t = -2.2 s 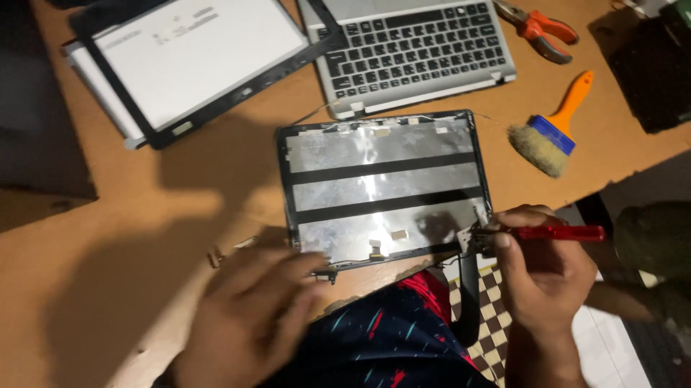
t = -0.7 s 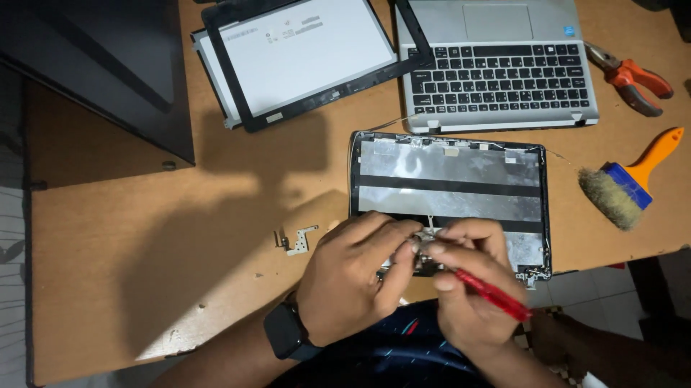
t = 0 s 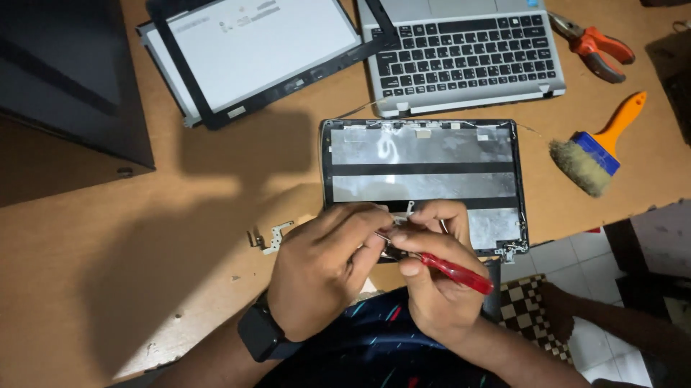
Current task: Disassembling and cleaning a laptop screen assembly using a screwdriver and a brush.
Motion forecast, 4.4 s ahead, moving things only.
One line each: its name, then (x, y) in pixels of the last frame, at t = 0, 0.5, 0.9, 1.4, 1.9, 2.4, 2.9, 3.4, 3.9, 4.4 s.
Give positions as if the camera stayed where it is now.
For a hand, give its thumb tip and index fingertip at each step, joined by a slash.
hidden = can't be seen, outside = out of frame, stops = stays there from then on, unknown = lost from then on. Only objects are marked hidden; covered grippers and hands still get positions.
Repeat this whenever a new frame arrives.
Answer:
red-handled screwdriver: (443, 267) (445, 264) (447, 271) (454, 274) (505, 219) (545, 214) (529, 220) (541, 231) (451, 306) (436, 295)
metal laptop hinge: (402, 228) (395, 226) (400, 228) (405, 235) (432, 227) (482, 219) (416, 238) (416, 238) (416, 238) (408, 242)
left hand: (376, 231)/(389, 219) (378, 230)/(384, 222) (380, 237)/(389, 224) (390, 242)/(399, 229) (372, 218)/(382, 210) (362, 276)/(353, 271) (344, 253)/(354, 267) (285, 226)/(293, 230) (296, 235)/(282, 244) (288, 224)/(282, 229)
right hand: (407, 264)/(397, 238) (404, 254)/(396, 237) (408, 262)/(399, 242) (410, 255)/(405, 241) (466, 219)/(459, 215) (524, 202)/(514, 200) (501, 208)/(489, 203) (507, 228)/(498, 221) (421, 294)/(423, 265) (415, 277)/(420, 267)

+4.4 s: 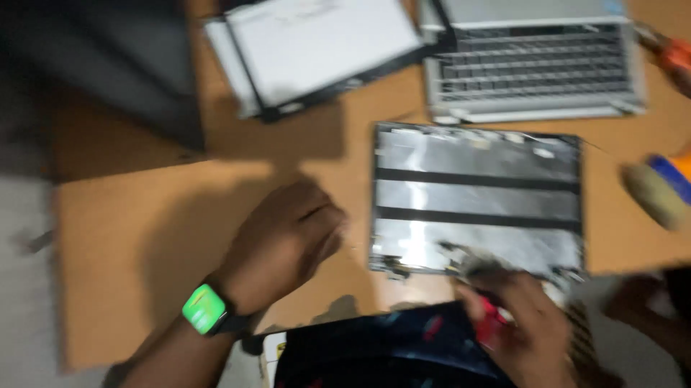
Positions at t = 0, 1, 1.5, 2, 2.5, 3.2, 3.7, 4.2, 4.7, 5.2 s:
red-handled screwdriver: (488, 318) (581, 317) (578, 327) (588, 271) (534, 264) (676, 243) (656, 275) (623, 328) (617, 295) (611, 264)
orange-handled paintbrush: (669, 183) (669, 183) (669, 183) (669, 183) (669, 183) (669, 183) (688, 179) (499, 213) (620, 166) (570, 161)
metal laptop hinge: (464, 259) (535, 232) (533, 254) (526, 223) (497, 203) (487, 172) (493, 159) (473, 119) (460, 112) (451, 99)
left hand: (343, 226)/(337, 230) (371, 254)/(370, 226) (461, 283)/(511, 212) (501, 225)/(505, 217) (485, 192)/(494, 186) (471, 186)/(476, 187) (472, 170)/(475, 178) (447, 141)/(453, 148) (442, 126)/(445, 133) (434, 118)/(437, 121)
right hand: (466, 295)/(471, 286) (552, 275)/(541, 261) (552, 278)/(550, 265) (539, 234)/(540, 221) (491, 232)/(496, 212) outside/(683, 198) outside (594, 267)/(550, 254) outside/(643, 181) (556, 208)/(554, 198)

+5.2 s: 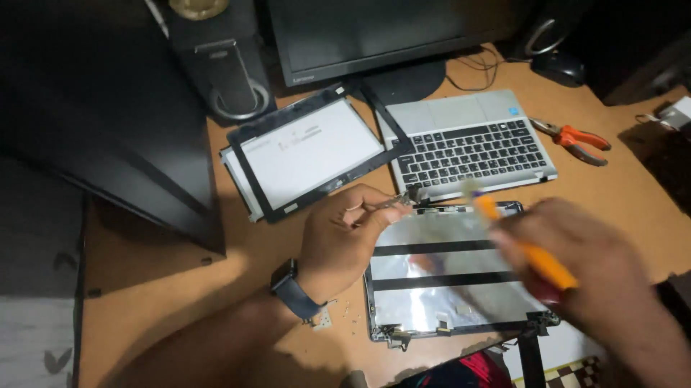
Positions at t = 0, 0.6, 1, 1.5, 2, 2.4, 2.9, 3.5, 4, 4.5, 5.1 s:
red-handled screwdriver: (543, 296) (528, 313) (517, 325) (510, 328) (505, 330) hidden hidden hidden hidden (611, 288) (598, 317)
orange-handled paintbrush: (502, 224) (563, 279) (479, 253) (545, 285) (455, 269) (451, 259) (508, 256) (484, 254) (532, 221) (526, 221) (516, 232)
metal laptop hinge: (405, 197) (412, 200) (421, 196) (429, 206) (399, 189) (397, 195) (399, 206) (410, 197) (395, 209) (401, 206) (389, 196)
left hand: (397, 210)/(399, 211) (399, 210)/(403, 209) (401, 209)/(408, 213) (402, 214)/(412, 224) (367, 205)/(400, 199) (362, 209)/(388, 214) (346, 220)/(385, 216) (394, 228)/(392, 229) (373, 206)/(382, 219) (379, 207)/(392, 219) (374, 188)/(383, 190)
right hand: (495, 261)/(494, 253) (552, 309)/(596, 349) (481, 284)/(468, 267) (565, 319)/(576, 332) (478, 279)/(459, 254) (473, 300)/(466, 276) (527, 300)/(515, 292) (554, 295)/(522, 276) (552, 262)/(543, 245) (554, 254)/(526, 235) (528, 264)/(506, 248)

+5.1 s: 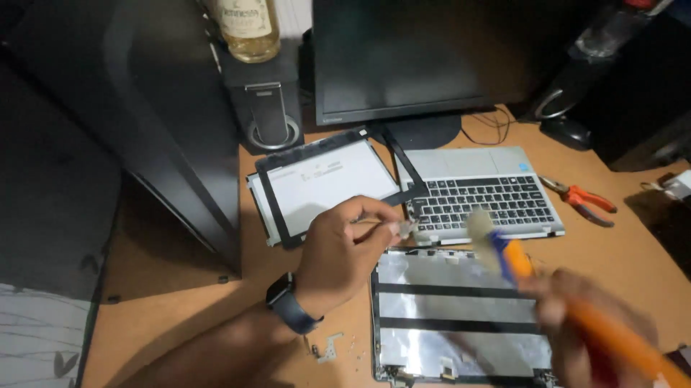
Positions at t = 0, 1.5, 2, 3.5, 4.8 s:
red-handled screwdriver: (600, 361) hidden (609, 304) (558, 336) (496, 364)
orange-handled paintbrush: (524, 269) (472, 228) (514, 246) (498, 269) (444, 278)
metal laptop hinge: (406, 228) (439, 253) (428, 247) (420, 240) hidden
left hand: (393, 220)/(401, 223) (435, 266)/(436, 256) (398, 247)/(423, 245) (411, 239)/(428, 220) (397, 222)/(409, 206)
right hand: (534, 304)/(512, 287) (453, 242)/(446, 239) (567, 247)/(548, 255) (512, 284)/(499, 274) (481, 295)/(462, 274)

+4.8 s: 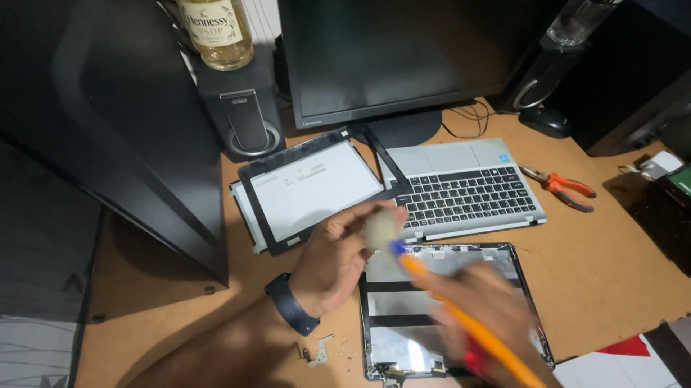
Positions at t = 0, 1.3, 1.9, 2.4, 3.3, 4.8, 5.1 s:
red-handled screwdriver: (475, 358) (460, 370) hidden hidden (552, 340) (492, 325) (483, 343)
orange-handled paintbrush: (423, 276) (408, 288) (421, 270) (442, 280) (511, 265) (451, 256) (444, 262)
metal laptop hinge: hidden (383, 213) (373, 222) (380, 235) (351, 173) (394, 204) (387, 213)
left hand: (377, 223)/(390, 207) (370, 220)/(383, 197) (378, 230)/(382, 216) (377, 232)/(375, 220) (343, 214)/(348, 191) (375, 215)/(381, 210) (378, 218)/(385, 214)
right hand: (458, 290)/(441, 270) (425, 315)/(417, 289) (418, 302)/(418, 276) (452, 315)/(448, 286) (530, 285)/(518, 266) (458, 288)/(447, 262) (452, 298)/(450, 270)

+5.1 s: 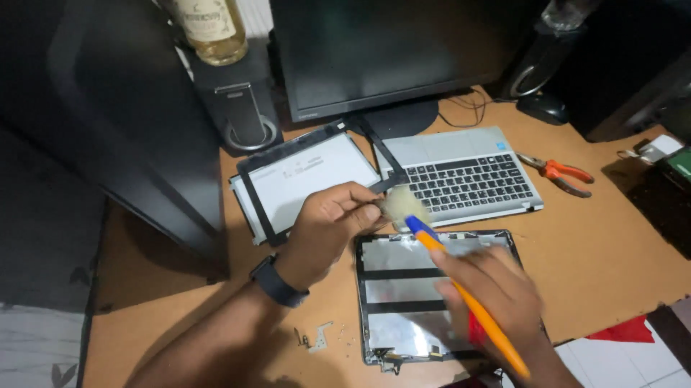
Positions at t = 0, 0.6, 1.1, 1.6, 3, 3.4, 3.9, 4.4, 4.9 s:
red-handled screwdriver: (476, 327) (491, 314) (577, 316) hidden (597, 312) (476, 356) (515, 359) (616, 355) (668, 305)
orange-handled paintbrush: (437, 248) (454, 257) (559, 247) (596, 264) (601, 259) (593, 257) stops
metal laptop hinge: (383, 203) (387, 209) (386, 224) (401, 242) (383, 259) (436, 288) (478, 306) (609, 282) (644, 267)
left hand: (375, 207)/(382, 203) (369, 205)/(379, 206) (378, 220)/(385, 228) (374, 264)/(396, 250) (369, 287)/(360, 286) (432, 334)/(416, 314) (451, 373)/(477, 309) (352, 284)/(435, 229) (319, 225)/(373, 186)
right hand: (446, 284)/(445, 257) (462, 270)/(450, 258) (567, 270)/(558, 253) (576, 287)/(586, 257) (582, 279)/(574, 262) (437, 327)/(439, 309) (485, 314)/(486, 308) (600, 306)/(609, 304) (664, 285)/(666, 279)

